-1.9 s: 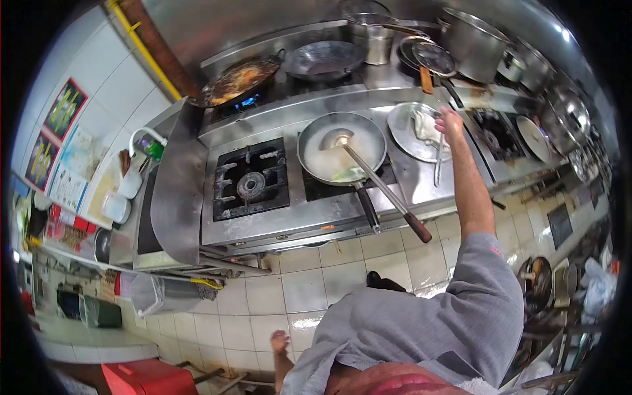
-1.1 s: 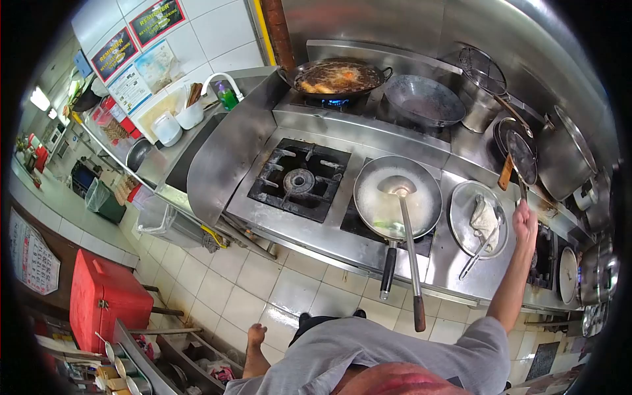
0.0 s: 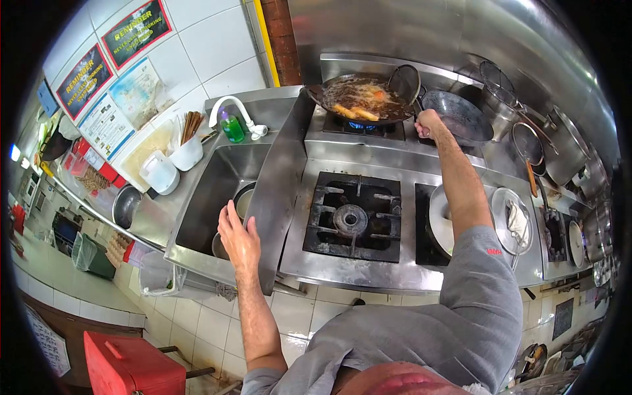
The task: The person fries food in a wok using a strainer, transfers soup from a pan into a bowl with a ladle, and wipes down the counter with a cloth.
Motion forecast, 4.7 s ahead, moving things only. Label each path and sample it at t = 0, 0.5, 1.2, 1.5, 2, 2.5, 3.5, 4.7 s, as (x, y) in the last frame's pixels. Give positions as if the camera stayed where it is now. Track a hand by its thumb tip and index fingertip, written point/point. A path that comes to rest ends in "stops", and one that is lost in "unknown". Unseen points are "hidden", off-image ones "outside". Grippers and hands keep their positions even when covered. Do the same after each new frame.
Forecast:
wire mesh strainer with metal handle: (405, 86) (383, 74) (393, 74) (386, 89) (379, 87) (381, 68) (347, 78) (344, 95)
browned fried spring roll: hidden hidden hidden hidden hidden hidden (332, 96) (316, 96)
fried chicken drumstick: (375, 95) (363, 95) (354, 100) (354, 100) (355, 96) (347, 100) hidden hidden
left hand: (251, 219)/(230, 202) (250, 222)/(229, 204) (247, 228)/(228, 210) (248, 227)/(230, 210) (248, 227)/(231, 211) (247, 229)/(231, 213) (245, 231)/(229, 215) (246, 234)/(231, 218)
right hand: (419, 119)/(415, 119) (403, 110)/(400, 114) (412, 114)/(410, 117) (405, 122)/(405, 123) (396, 117)/(396, 118) (398, 114)/(398, 114) (338, 116)/(337, 120) (355, 125)/(356, 126)

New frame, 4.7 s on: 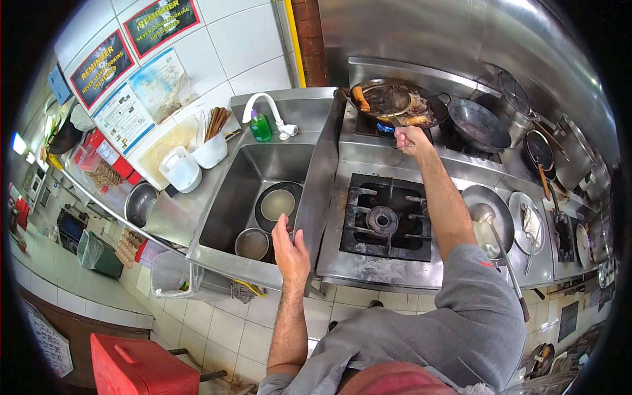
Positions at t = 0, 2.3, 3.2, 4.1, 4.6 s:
wire mesh strainer with metal handle: (387, 100) hidden hidden hidden outside

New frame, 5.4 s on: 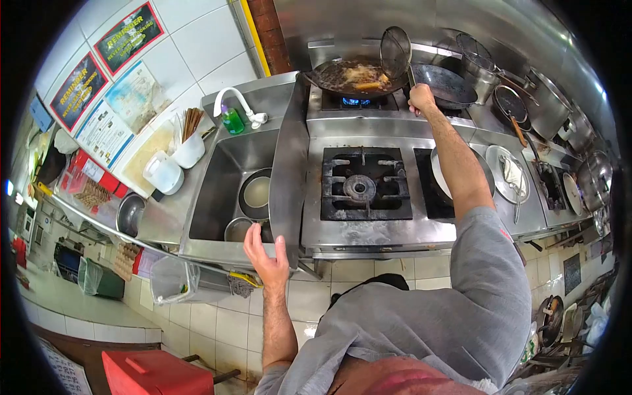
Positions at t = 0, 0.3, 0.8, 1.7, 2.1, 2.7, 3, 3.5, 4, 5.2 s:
wire mesh strainer with metal handle: (396, 53) (378, 54) (366, 64) (362, 54) (391, 52) (370, 73) (367, 72) (366, 70) (365, 62) (364, 65)
fried chicken drumstick: (361, 75) (361, 75) (342, 72) stops
left hand: (279, 239)/(257, 226) (288, 203)/(265, 187) (281, 202)/(260, 192) (336, 274)/(334, 266) (358, 267)/(353, 262) (380, 251)/(381, 251) (388, 251)/(387, 251) (388, 251)/(386, 250) (387, 252)/(385, 251) (292, 217)/(276, 206)
right hand: (411, 91)/(408, 96) (396, 84)/(395, 89) (384, 86)/(384, 87) (394, 94)/(392, 94) (412, 89)/(411, 90) (392, 94)/(392, 94) (389, 95)/(389, 94) (390, 98)/(389, 99) (398, 99)/(394, 98) (378, 96)/(376, 99)

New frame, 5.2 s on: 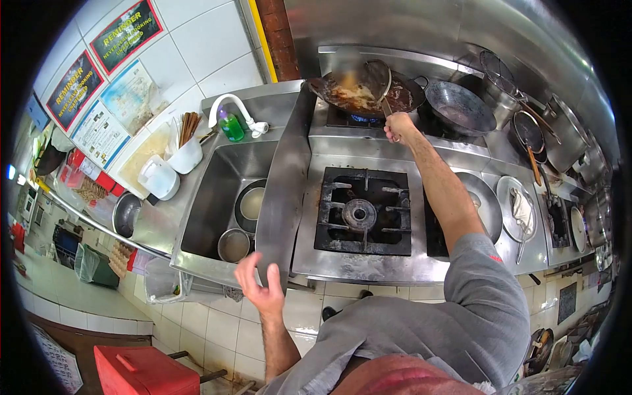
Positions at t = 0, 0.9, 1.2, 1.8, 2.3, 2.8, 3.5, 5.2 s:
wire mesh strainer with metal handle: (376, 82) (353, 77) (351, 76) (353, 86) (359, 85) (352, 86) (360, 91) hidden
fried chicken drumstick: (351, 95) (333, 94) (330, 93) (327, 89) (339, 79) (317, 98) (326, 96) hidden
left hand: (277, 265)/(260, 254) (272, 240)/(248, 225) (271, 242)/(249, 228) (269, 244)/(248, 231) unknown
right hand: (389, 120)/(386, 123) (378, 130)/(377, 125) (370, 127)/(368, 124) (368, 124)/(368, 124) (373, 121)/(373, 121) (367, 123)/(366, 122) (383, 126)/(383, 129) unknown

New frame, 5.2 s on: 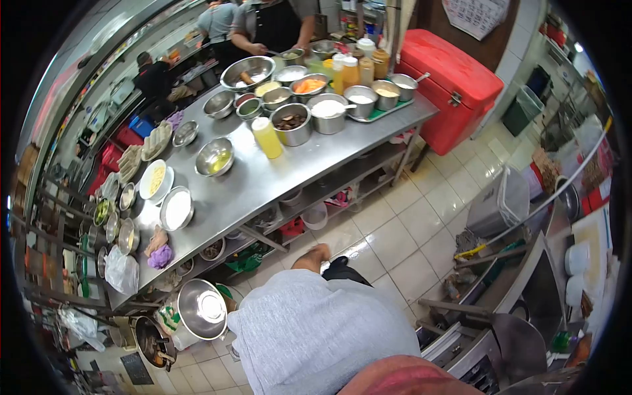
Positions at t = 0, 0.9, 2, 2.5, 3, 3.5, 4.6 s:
wire mesh strainer with metal handle: hidden (257, 43) (297, 42) hidden hidden hidden hidden
fried chicken drumstick: hidden (226, 49) (247, 63) hidden hidden hidden hidden

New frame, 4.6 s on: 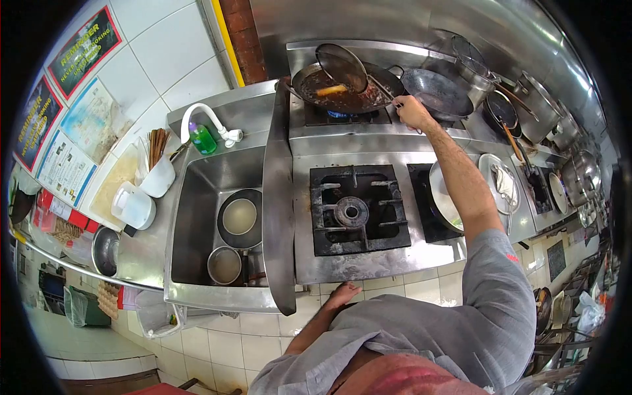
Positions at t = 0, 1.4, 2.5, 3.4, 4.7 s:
wire mesh strainer with metal handle: (342, 68) (355, 78) (336, 77) (335, 86) (429, 110)
left hand: (361, 289)/(355, 286) (370, 280)/(370, 278) (377, 278)/(380, 280) (379, 277)/(381, 280) (382, 271)/(383, 271)
right hand: (403, 110)/(395, 104) (387, 109)/(386, 108) (405, 134)/(399, 124) (367, 116)/(365, 117) (513, 271)/(516, 254)

